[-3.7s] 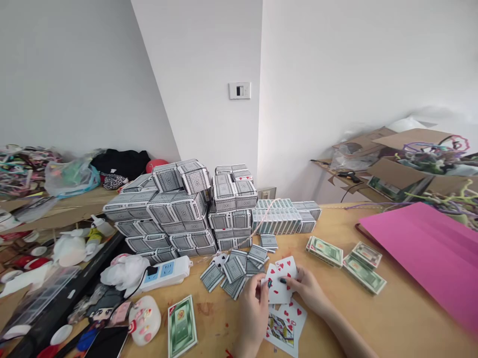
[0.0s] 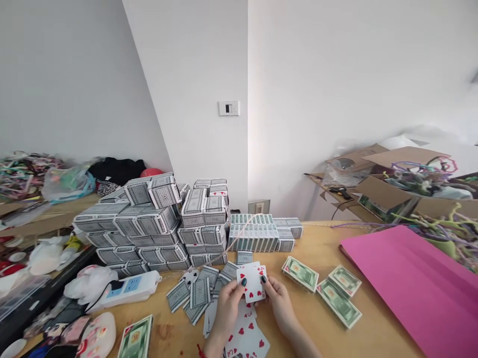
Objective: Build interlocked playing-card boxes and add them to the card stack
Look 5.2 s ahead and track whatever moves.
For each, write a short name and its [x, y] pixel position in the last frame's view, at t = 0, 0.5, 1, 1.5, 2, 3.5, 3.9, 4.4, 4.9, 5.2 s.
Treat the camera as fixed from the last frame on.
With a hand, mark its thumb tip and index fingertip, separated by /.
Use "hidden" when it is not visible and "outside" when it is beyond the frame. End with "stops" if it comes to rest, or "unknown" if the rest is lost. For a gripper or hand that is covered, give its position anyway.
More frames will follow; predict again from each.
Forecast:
left hand: [245, 282]/[248, 292] [244, 284]/[246, 279] [250, 285]/[249, 281] [250, 278]/[251, 279] [246, 278]/[249, 273] [246, 276]/[249, 278] [247, 276]/[251, 275] [246, 276]/[251, 276] [249, 277]/[255, 281] [253, 279]/[260, 278]
right hand: [263, 278]/[260, 289] [258, 284]/[254, 285] [265, 278]/[261, 283] [262, 275]/[261, 280] [264, 274]/[260, 276] [263, 277]/[262, 284] [265, 275]/[263, 281] [265, 272]/[262, 281] [257, 279]/[261, 279] [257, 280]/[259, 277]

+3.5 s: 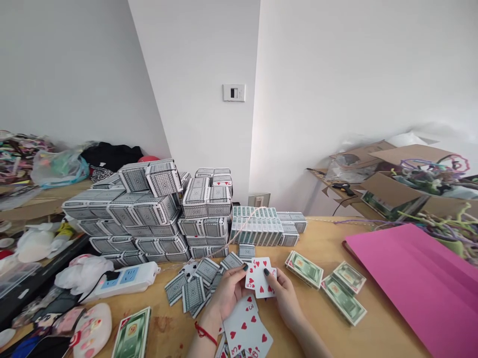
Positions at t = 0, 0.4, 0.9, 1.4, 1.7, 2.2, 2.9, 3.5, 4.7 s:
left hand: [249, 270]/[253, 272] [250, 270]/[254, 269] [250, 270]/[254, 270] [253, 271]/[258, 275] [257, 273]/[263, 272] [254, 272]/[260, 272] [255, 274]/[256, 276] [254, 273]/[256, 279] [253, 269]/[253, 275]
right hand: [268, 272]/[266, 278] [269, 270]/[266, 276] [270, 267]/[265, 275] [260, 273]/[264, 274] [261, 274]/[262, 271] [267, 270]/[264, 269] [262, 275]/[259, 275] [265, 271]/[261, 270] [268, 269]/[262, 275]

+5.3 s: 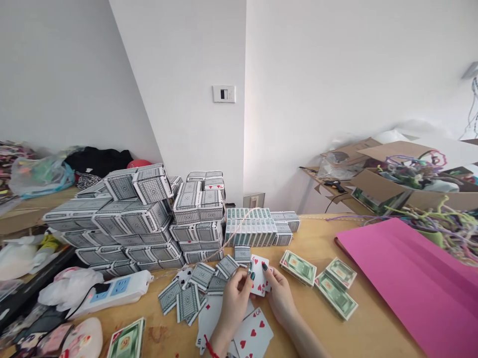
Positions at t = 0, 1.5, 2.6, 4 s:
pair of red heart playing cards: [258, 275] [251, 290] [254, 294] [254, 294]
left hand: [252, 278]/[254, 284] [245, 278]/[246, 275] [248, 282]/[249, 284] [248, 284]/[250, 281]
right hand: [267, 269]/[261, 276] [258, 277]/[255, 270] [259, 276]/[258, 276] [259, 280]/[262, 284]

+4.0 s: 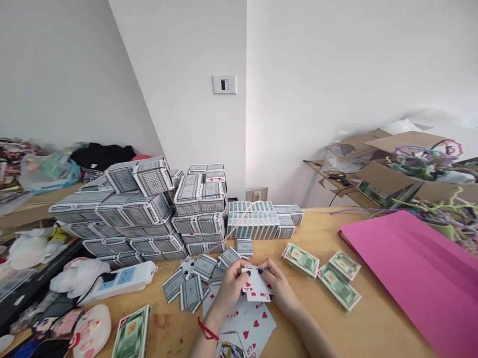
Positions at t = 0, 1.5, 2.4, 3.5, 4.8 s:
right hand: [260, 271]/[263, 275] [257, 275]/[257, 278] [254, 279]/[258, 282] [255, 280]/[254, 284] [260, 271]/[264, 282]

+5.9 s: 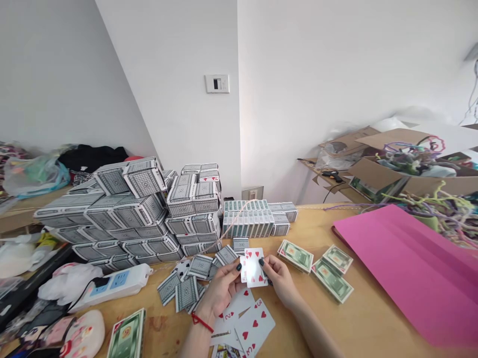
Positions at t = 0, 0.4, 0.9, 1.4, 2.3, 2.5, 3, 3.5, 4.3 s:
pair of red heart playing cards: [254, 267] [252, 271] [249, 271] [248, 273] [251, 273] [251, 274] [252, 275] [252, 277] [253, 284]
left hand: [242, 268]/[246, 264] [246, 270]/[251, 266] [246, 268]/[242, 278] [241, 265]/[242, 274] [240, 264]/[242, 252] [241, 266]/[243, 253] [244, 266]/[248, 264] [245, 267]/[250, 267] [243, 271]/[245, 274]
right hand: [263, 261]/[268, 272] [260, 266]/[265, 276] [257, 267]/[262, 277] [254, 270]/[251, 275] [259, 265]/[258, 251] [258, 265]/[252, 259] [258, 266]/[254, 266] [260, 265]/[255, 264] [258, 269]/[257, 268]

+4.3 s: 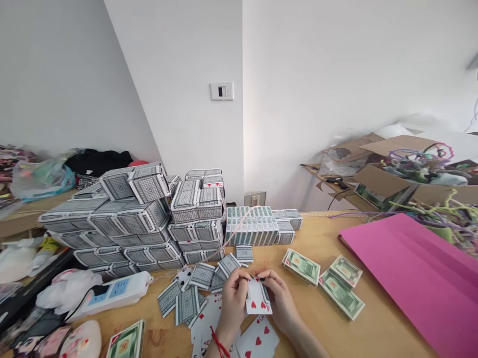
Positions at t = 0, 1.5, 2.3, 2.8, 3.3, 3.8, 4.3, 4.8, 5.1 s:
pair of red heart playing cards: [258, 296] [253, 275] [255, 279] [255, 283] [254, 287] [255, 290] [252, 296] [255, 286] [257, 288]
left hand: [247, 281]/[249, 285] [250, 276]/[245, 287] [256, 277]/[255, 281] [253, 278]/[253, 274] [251, 279]/[250, 280] [255, 282]/[253, 290] [249, 277]/[252, 282] [248, 276]/[254, 275] [252, 282]/[259, 276]
right hand: [263, 280]/[262, 279] [265, 272]/[263, 278] [272, 270]/[265, 264] [267, 274]/[261, 265] [265, 275]/[262, 280] [261, 281]/[259, 291] [257, 280]/[258, 288] [265, 277]/[265, 285] [266, 278]/[264, 281]

